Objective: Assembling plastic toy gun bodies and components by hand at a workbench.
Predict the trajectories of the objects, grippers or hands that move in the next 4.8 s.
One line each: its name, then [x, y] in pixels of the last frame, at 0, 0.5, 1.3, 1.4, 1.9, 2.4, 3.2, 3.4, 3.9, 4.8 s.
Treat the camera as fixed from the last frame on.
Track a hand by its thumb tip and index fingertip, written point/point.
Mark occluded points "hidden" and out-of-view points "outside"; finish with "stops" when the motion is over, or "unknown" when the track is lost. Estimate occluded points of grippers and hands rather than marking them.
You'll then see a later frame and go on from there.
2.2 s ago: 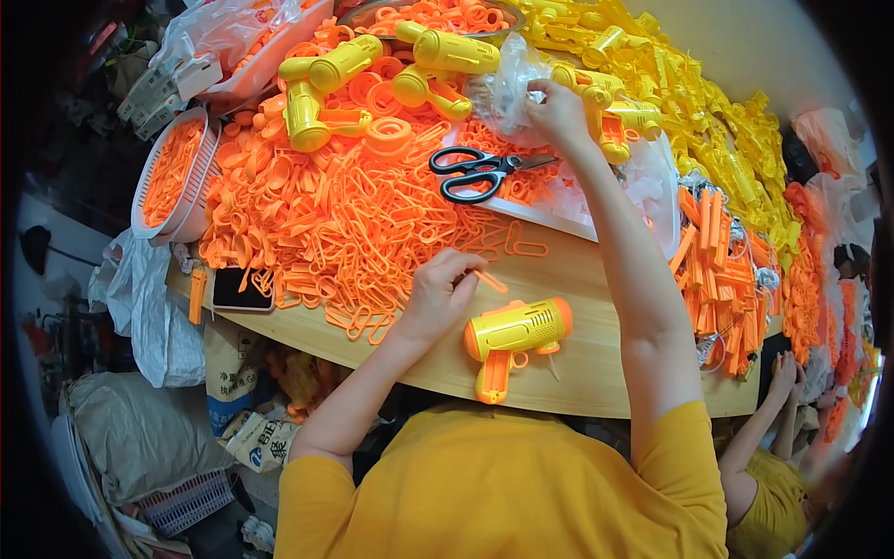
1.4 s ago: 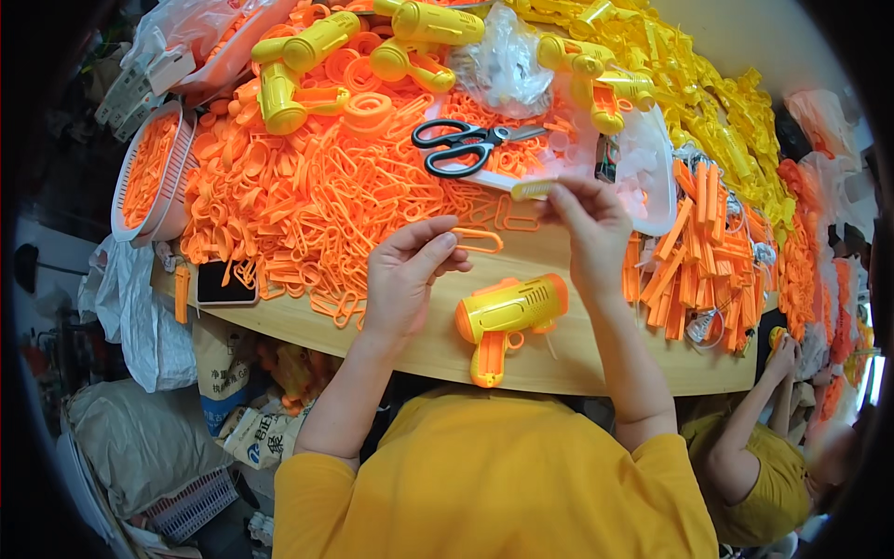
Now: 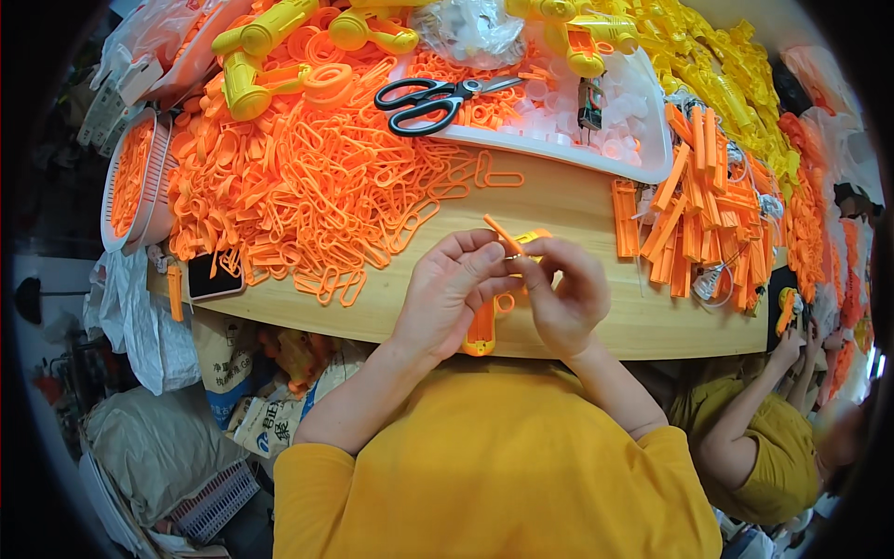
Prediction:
yellow toy gun with orange trim: [500, 273] [505, 268] [493, 268] [489, 267] [485, 270] [285, 370] hidden hidden hidden hidden
yellow toy gun body: [601, 34] [601, 34] [601, 34] [601, 34] [601, 34] [597, 32] [520, 119] [509, 158] [556, 259] [609, 292]
orange oval plastic frame: [503, 235] [486, 273] [480, 276] [479, 275] [478, 277] [282, 370] hidden hidden hidden hidden
clear ribbed plastic insert: [507, 240] [486, 272] [480, 275] [479, 274] [478, 275] [282, 370] hidden hidden hidden hidden
orange muzzle ring: [328, 75] [328, 75] [328, 75] [328, 75] [328, 75] [328, 75] [328, 75] [328, 75] [387, 138] [492, 263]
left hand: [489, 245]/[492, 234] [482, 289]/[482, 259] [464, 283]/[465, 250] [463, 284]/[459, 249] [463, 284]/[458, 252] [270, 375]/[265, 349] [501, 132]/[476, 106] [460, 154]/[477, 144] [367, 104]/[355, 85] [497, 280]/[490, 244]
right hand: [521, 264]/[544, 244] [535, 261]/[534, 238] [500, 268]/[518, 250] [500, 268]/[520, 251] [498, 269]/[518, 249] [571, 77]/[586, 54] [518, 246]/[529, 223] [526, 286]/[564, 231] [575, 280]/[532, 222] [616, 273]/[602, 244]

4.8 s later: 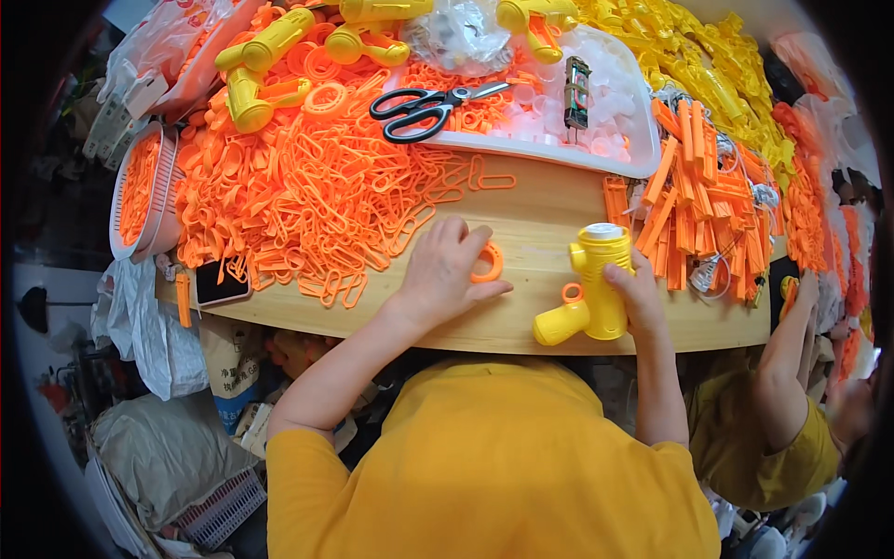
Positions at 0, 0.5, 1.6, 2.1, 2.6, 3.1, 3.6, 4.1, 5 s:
yellow toy gun body: [601, 285] [531, 307] [499, 348] [498, 285] [519, 262] [505, 264] [505, 261] [511, 258] [504, 260]
orange muzzle ring: [485, 263] [500, 275] [471, 344] hidden hidden hidden hidden hidden hidden
left hand: [490, 280]/[482, 245] [496, 313]/[524, 250] [488, 315]/[514, 294] [448, 210]/[479, 213] [336, 155]/[338, 153] [232, 126]/[225, 116] [224, 127]/[221, 119] [237, 112]/[231, 82] [309, 83]/[306, 39]
right hand: [606, 265]/[593, 240] [511, 330]/[505, 281] [483, 376]/[472, 330] [520, 263]/[496, 236] [506, 314]/[524, 239] [493, 295]/[512, 230] [492, 291]/[512, 230] [497, 289]/[521, 231] [491, 288]/[512, 230]

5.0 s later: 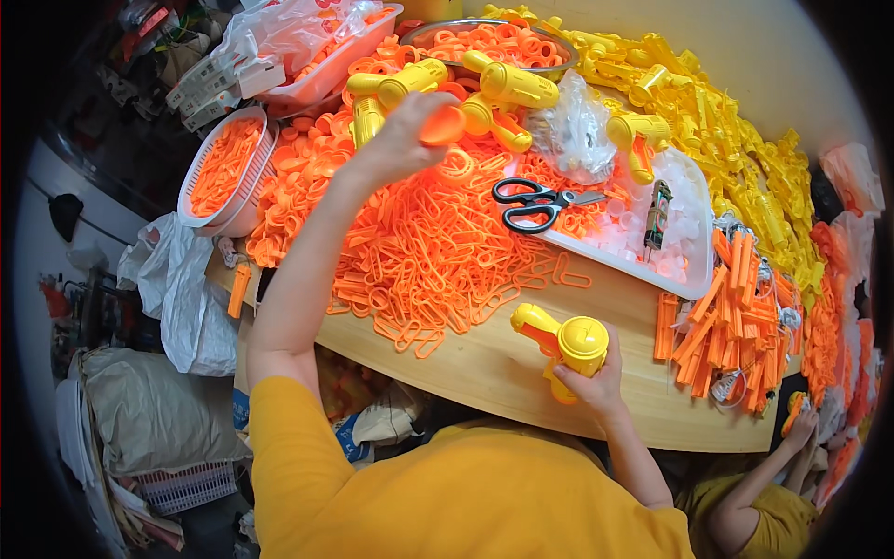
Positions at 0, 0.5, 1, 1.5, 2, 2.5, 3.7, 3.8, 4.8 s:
yellow toy gun body: [574, 349] [570, 355] [568, 355] [568, 352] [561, 356] [542, 377] [563, 345] [568, 349] [556, 404]
orange dome cap: [439, 123] [452, 133] [464, 144] [476, 154] [562, 332] hidden [570, 334] [579, 326] [563, 358]
orange dome cap: [444, 129] [494, 140] [494, 151] stops
small orange handle cap: hidden hidden hidden hidden hidden hidden [377, 214] [435, 232] [496, 372]
left hand: [445, 142]/[454, 99] [482, 164]/[482, 134] [485, 164]/[482, 152] [487, 154]/[487, 148] [595, 278]/[577, 296] [586, 343]/[569, 342] [387, 212]/[381, 205] [432, 237]/[430, 224] [514, 332]/[515, 356]
right hand: [555, 370]/[584, 325] [546, 377]/[580, 330] [546, 379]/[577, 331] [545, 373]/[578, 327] [529, 367]/[562, 326] [521, 382]/[545, 350] [539, 356]/[571, 321] [546, 350]/[573, 318] [553, 385]/[540, 360]

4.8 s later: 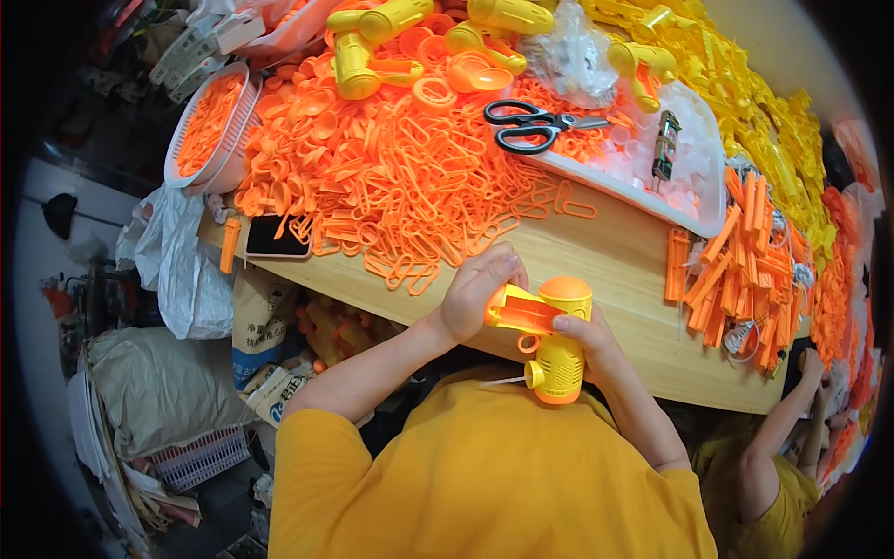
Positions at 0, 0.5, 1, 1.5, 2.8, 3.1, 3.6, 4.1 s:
yellow toy gun body: [559, 342] [545, 390] [570, 310] [593, 307] [570, 319] [552, 329] [553, 328] [607, 282]
orange muzzle ring: [557, 397] [562, 379] [566, 363] [570, 349] [590, 365] [582, 366] [577, 370] [608, 341]
orange dome cap: [566, 291] [566, 393] [599, 289] [626, 265] hidden hidden hidden [614, 232]
small orange handle cap: [492, 306] [465, 391] [512, 266] [570, 232] [492, 303] [483, 312] [517, 277] [549, 242]
small orange sight piece: hidden hidden hidden [341, 154] [594, 269] [579, 313] [564, 299] [639, 275]
left hand: [510, 260]/[512, 288] [498, 339]/[488, 363] [424, 168]/[416, 156] [357, 149]/[351, 145] [584, 274]/[587, 263] [571, 308]/[568, 299] [562, 276]/[577, 257] [297, 119]/[289, 117]
right hand: [555, 320]/[541, 294] [527, 415]/[541, 358] [554, 328]/[570, 280] [617, 271]/[595, 264] [613, 273]/[548, 287] [586, 276]/[533, 296] [567, 300]/[548, 277] [647, 271]/[602, 257]

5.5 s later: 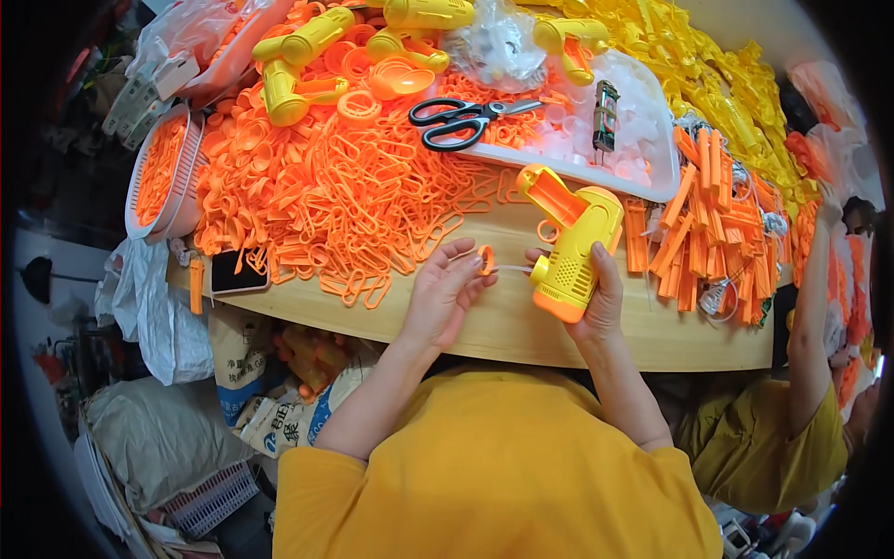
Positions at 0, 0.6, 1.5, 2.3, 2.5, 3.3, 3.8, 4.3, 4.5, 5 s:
yellow toy gun body: [578, 250] [572, 260] [554, 267] [510, 279] stops
orange muzzle ring: [557, 307] [547, 317] [566, 321] [562, 279] stops
orange dome cap: [601, 194] [599, 206] [546, 216] [463, 273] [463, 273] [463, 273] [463, 273] [463, 273] [463, 273] hidden
small orange handle cap: [528, 177] [522, 183] [479, 238] [462, 334] stops
small orange sight piece: [616, 238] [610, 250] hidden [516, 252] [516, 252] [516, 252] [516, 252] [516, 252] [516, 252] hidden
small orange collar ring: [485, 260] [522, 274] [534, 300] [536, 309] stops
orange oval plastic frame: hidden hidden [440, 235] [444, 230] [446, 232] [448, 235] [446, 228] [461, 204] [497, 215] [511, 240]
clear ribbed plastic insert: hidden hidden hidden hidden hidden hidden [523, 51] [523, 144] [521, 207] [511, 240]
left hand: [472, 258]/[473, 245] [523, 282]/[516, 249] [442, 263]/[434, 245] [425, 251]/[422, 245] [431, 253]/[429, 248] [437, 254]/[435, 249] [428, 244]/[428, 238] [438, 221]/[439, 206] [466, 220]/[472, 204] [481, 240]/[490, 224]
right hand: [599, 241]/[565, 226] [583, 255]/[549, 231] [557, 262]/[548, 230] [521, 69]/[520, 60] [511, 41]/[513, 29] [510, 24]/[514, 23] [520, 26]/[523, 29] [548, 142]/[539, 132] [544, 207]/[531, 193] [541, 241]/[525, 226]

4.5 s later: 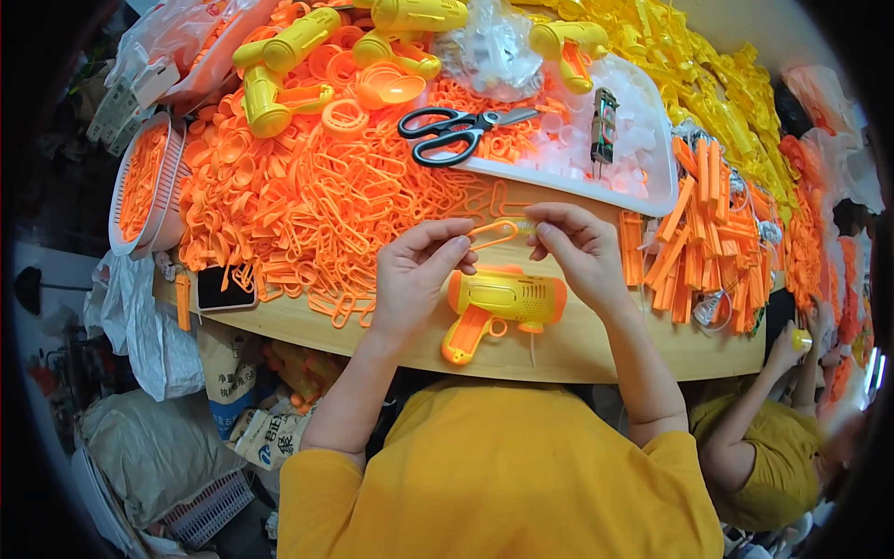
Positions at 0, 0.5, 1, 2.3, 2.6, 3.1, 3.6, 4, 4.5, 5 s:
yellow toy gun body: [504, 298] [504, 298] [504, 298] [509, 296] [507, 295] [494, 297] [547, 305] [501, 329] [490, 319] [490, 319]
orange muzzle ring: [559, 300] [559, 300] hidden hidden hidden hidden [599, 292] [472, 353] [445, 346] [445, 346]
orange dome cap: [455, 291] hidden hidden hidden hidden [455, 290] [482, 290] [504, 289] [531, 288] [531, 288]
small orange handle cap: [455, 355] [455, 355] [455, 355] [459, 357] [457, 357] [457, 357] [510, 388] [531, 368] [556, 341] [556, 341]
small orange sight piece: [511, 271] hidden hidden [513, 270] [510, 269] [505, 269] [540, 277] [509, 286] [472, 297] [472, 297]
small orange collar ring: [531, 328] [531, 328] [531, 328] hidden hidden hidden [583, 328] [537, 344] [480, 360] [480, 360]
orange oval plastic frame: [492, 235] [506, 260] [506, 265] [501, 297] [499, 298] [491, 296] [519, 304] hidden hidden hidden
clear ribbed plastic insert: [517, 225] [506, 260] [506, 263] [501, 297] [497, 296] [491, 295] [519, 304] hidden hidden hidden
orange oval plastic frame: [517, 208] [517, 208] [517, 208] [517, 208] [517, 208] [517, 208] [517, 208] [526, 208] [506, 204] [485, 243]
left hand: [460, 241]/[466, 222] [475, 259]/[484, 242] [476, 261]/[485, 244] [485, 308]/[497, 291] [488, 307]/[496, 290] [480, 294]/[483, 270] [502, 301]/[509, 279] [524, 213]/[507, 208] [493, 211]/[488, 209] [480, 253]/[473, 245]
right hand: [541, 225]/[527, 210] [537, 260]/[521, 244] [535, 267]/[517, 248] [533, 300]/[534, 275] [516, 295]/[525, 283] [513, 297]/[526, 286] [574, 338]/[592, 256] [495, 365]/[469, 318] [519, 121]/[520, 105] [491, 56]/[510, 58]

